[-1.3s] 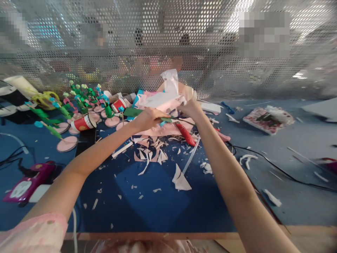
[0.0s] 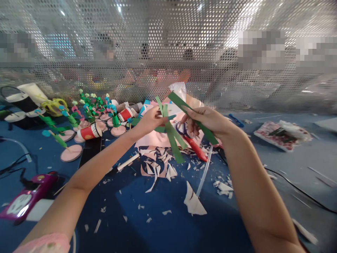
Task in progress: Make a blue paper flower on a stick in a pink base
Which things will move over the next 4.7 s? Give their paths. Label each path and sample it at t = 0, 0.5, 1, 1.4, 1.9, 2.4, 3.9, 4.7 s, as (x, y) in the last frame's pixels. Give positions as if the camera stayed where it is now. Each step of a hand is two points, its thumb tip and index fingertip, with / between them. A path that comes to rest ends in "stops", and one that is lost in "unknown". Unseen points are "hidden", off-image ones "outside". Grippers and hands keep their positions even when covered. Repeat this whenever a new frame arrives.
green paper strip: (193, 117) (187, 125) (171, 114) (165, 113) (189, 124) (181, 120) hidden (183, 136)
long green paper strip: (172, 139) (180, 160) stops
curved green paper strip: (171, 128) (167, 133) (167, 133) (167, 133) (172, 136) (165, 123) (163, 125) (160, 111)
left hand: (172, 118)/(171, 109) (170, 109)/(174, 104) (158, 99)/(158, 96) (159, 97)/(158, 85) (162, 131)/(173, 121) (159, 115)/(164, 116) (164, 128)/(166, 122) (154, 105)/(162, 97)
right hand: (180, 109)/(182, 124) (172, 117)/(175, 130) (165, 127)/(173, 120) (164, 122)/(168, 125) (182, 120)/(190, 124) (178, 134)/(182, 131) unknown

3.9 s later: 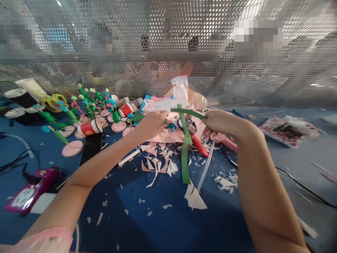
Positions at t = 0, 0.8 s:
curved green paper strip: (164, 120) (160, 105)
left hand: (165, 124)/(167, 117) (155, 99)/(163, 91)

